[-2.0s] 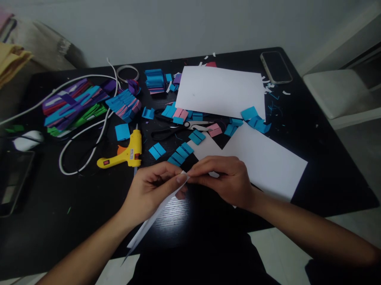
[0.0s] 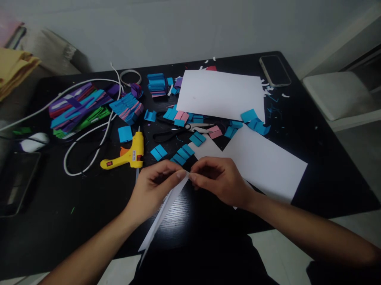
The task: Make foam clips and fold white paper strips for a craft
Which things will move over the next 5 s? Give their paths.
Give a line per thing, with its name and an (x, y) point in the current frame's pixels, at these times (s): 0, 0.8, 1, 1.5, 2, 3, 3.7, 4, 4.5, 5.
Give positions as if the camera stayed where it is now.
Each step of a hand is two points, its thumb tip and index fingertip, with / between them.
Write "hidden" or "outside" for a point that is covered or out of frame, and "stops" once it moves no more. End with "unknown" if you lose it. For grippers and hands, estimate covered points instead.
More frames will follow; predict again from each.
folded white paper strip: (164, 209) (164, 211) (173, 202) (172, 205) (180, 190) (177, 189) (182, 192) (182, 192) (180, 195) (182, 196)
left hand: (185, 172)/(186, 176) (189, 180)/(185, 187) (182, 187)/(178, 194) (180, 197)/(177, 202) (156, 197)/(158, 192) (165, 200)/(174, 192) (173, 202)/(181, 195) (173, 200)/(178, 196) (173, 201)/(176, 191) (172, 197)/(174, 199)
right hand: (187, 180)/(190, 178) (192, 169)/(195, 172) (200, 166)/(202, 169) (186, 191)/(190, 186) (203, 185)/(202, 180) (192, 193)/(183, 189) (193, 192)/(185, 195) (194, 188)/(183, 189) (194, 193)/(185, 195) (189, 194)/(201, 213)

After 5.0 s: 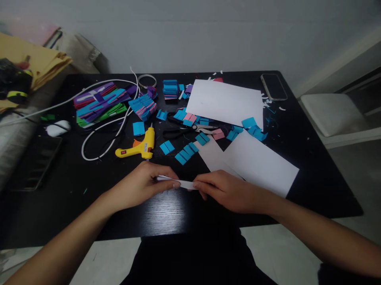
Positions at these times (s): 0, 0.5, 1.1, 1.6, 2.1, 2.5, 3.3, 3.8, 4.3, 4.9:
folded white paper strip: (187, 184) (191, 187) (202, 181) (203, 180) (199, 189) (190, 197) (189, 198) (185, 196) (178, 192) (171, 192)
left hand: (178, 184)/(179, 187) (181, 185)/(180, 188) (182, 165)/(182, 162) (182, 168)/(184, 163) (181, 161)/(178, 156) (184, 163)/(185, 157) (185, 163)/(182, 156) (187, 165)/(186, 169) (190, 170)/(184, 162) (186, 171)/(188, 157)
right hand: (193, 183)/(202, 200) (190, 192)/(193, 201) (189, 171)/(189, 180) (186, 169)/(187, 178) (185, 169)/(185, 177) (181, 167)/(185, 170) (185, 162)/(187, 166) (186, 161)/(188, 164) (188, 157)/(188, 155) (189, 156)/(189, 155)

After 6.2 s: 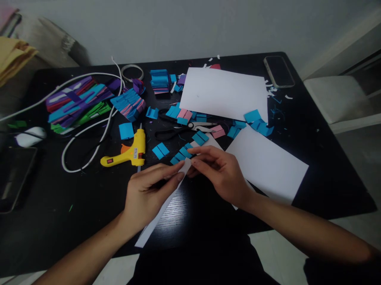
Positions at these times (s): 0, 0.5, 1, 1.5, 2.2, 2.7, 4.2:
folded white paper strip: (164, 205) (164, 206) (163, 207) (165, 205) (205, 221) (203, 212) (179, 184)
left hand: (181, 177)/(187, 162) (181, 177)/(187, 162) (183, 177)/(185, 162) (183, 175)/(181, 160) (175, 177)/(171, 186) (170, 186)/(166, 195) (168, 194)/(176, 185)
right hand: (191, 162)/(188, 153) (184, 170)/(188, 175) (188, 164)/(189, 171) (183, 171)/(186, 173) (180, 195)/(185, 197) (182, 200)/(188, 201) (192, 187)/(182, 189)

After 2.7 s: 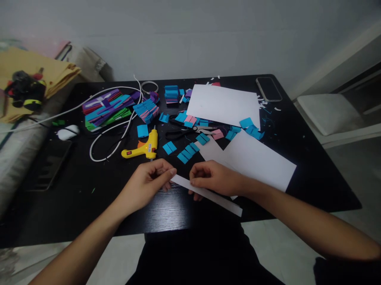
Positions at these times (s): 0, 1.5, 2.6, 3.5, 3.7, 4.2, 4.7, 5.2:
folded white paper strip: (204, 192) (184, 174) (186, 174) (191, 173) stops
left hand: (178, 170)/(175, 179) (175, 181)/(182, 175) (179, 181)/(184, 178) (181, 185)/(191, 177) stops
right hand: (187, 183)/(192, 185) (195, 177)/(187, 179) (195, 174)/(189, 175) (207, 176)/(195, 171) (206, 176)/(196, 173) (206, 176)/(199, 175) (205, 178)/(197, 174) (215, 177)/(205, 172)

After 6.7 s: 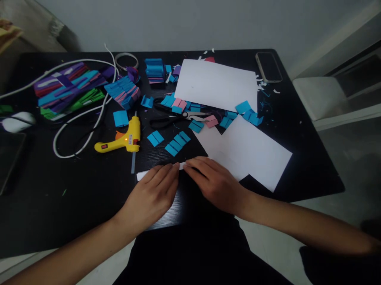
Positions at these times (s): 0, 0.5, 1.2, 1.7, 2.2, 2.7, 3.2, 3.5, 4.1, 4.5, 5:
folded white paper strip: (181, 166) (177, 167) (171, 169) (166, 170) (171, 168) (181, 166) (182, 166) (180, 166) (180, 164) (181, 163) (177, 163)
left hand: (173, 181)/(180, 173) (167, 183)/(177, 173) (152, 186)/(162, 175) (132, 193)/(145, 178) (138, 193)/(158, 170) (178, 182)/(178, 163) (167, 185)/(165, 165) (147, 190)/(146, 170) (174, 169)/(175, 164) (174, 167)/(174, 164) (180, 165)/(176, 167)
right hand: (196, 173)/(184, 166) (191, 176)/(181, 166) (191, 175)/(180, 165) (192, 175)/(179, 165) (195, 174)/(188, 161) (210, 171)/(210, 156) (212, 170)/(210, 156) (211, 169)/(210, 157) (192, 161)/(188, 162) (191, 161)/(186, 160) (193, 153)/(186, 159)

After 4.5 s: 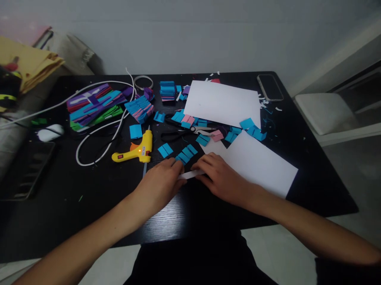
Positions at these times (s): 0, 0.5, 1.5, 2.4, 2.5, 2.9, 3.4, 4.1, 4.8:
folded white paper strip: (188, 175) (184, 175) (188, 160) (190, 170) (189, 169) (194, 172) (184, 169) (189, 181) (191, 177)
left hand: (181, 178)/(181, 175) (187, 177)/(184, 179) (187, 165)/(188, 164) (194, 168)/(183, 160) (193, 167)/(182, 161) (188, 178)/(201, 176) (181, 174)/(185, 170) (183, 167)/(192, 163) (181, 169)/(196, 164)
right hand: (198, 173)/(193, 172) (200, 166)/(193, 171) (189, 159)/(189, 149) (189, 156)/(195, 156) (188, 158)/(191, 158) (190, 158)/(193, 159) (199, 156)/(195, 137) (183, 172)/(183, 170) (192, 157)/(188, 154)

